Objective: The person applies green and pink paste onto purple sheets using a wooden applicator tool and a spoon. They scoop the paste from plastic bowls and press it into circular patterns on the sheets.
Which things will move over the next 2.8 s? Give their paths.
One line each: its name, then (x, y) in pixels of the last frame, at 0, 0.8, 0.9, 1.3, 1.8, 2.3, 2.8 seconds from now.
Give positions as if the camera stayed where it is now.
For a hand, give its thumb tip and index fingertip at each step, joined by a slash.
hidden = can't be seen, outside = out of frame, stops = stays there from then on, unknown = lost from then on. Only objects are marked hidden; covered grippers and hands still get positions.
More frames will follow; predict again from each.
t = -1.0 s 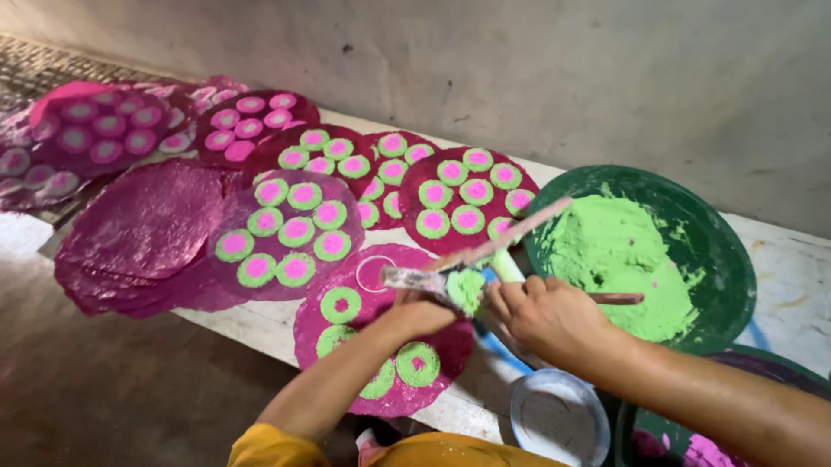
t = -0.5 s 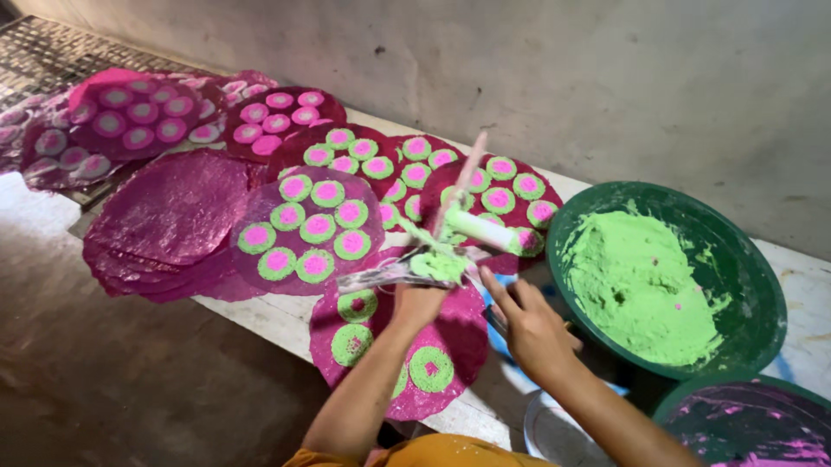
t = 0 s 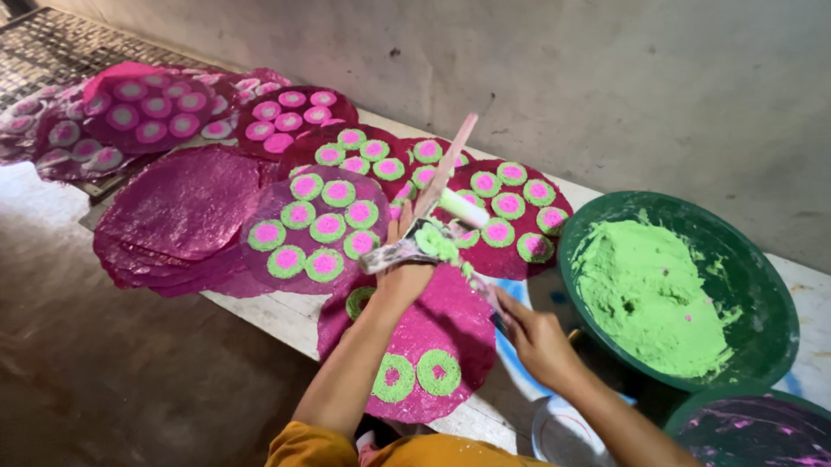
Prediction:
metal lever dough press: (430, 244) (423, 246) (425, 251) (411, 246) (417, 276) (474, 276) (410, 306)
long wooden spoon: (504, 309) (523, 274) (517, 272) (541, 245) (539, 293) (643, 292) (643, 292)
left hand: (436, 250)/(423, 219) (428, 247)/(427, 217) (432, 248)/(411, 199) (438, 257)/(412, 199) (429, 290)/(429, 264) (462, 310)/(476, 306) (427, 345)/(438, 312)
right hand: (501, 318)/(495, 287) (524, 283)/(509, 267) (517, 275)/(502, 261) (509, 251)/(506, 245) (500, 310)/(480, 286) (565, 240)/(599, 175) (467, 319)/(471, 252)

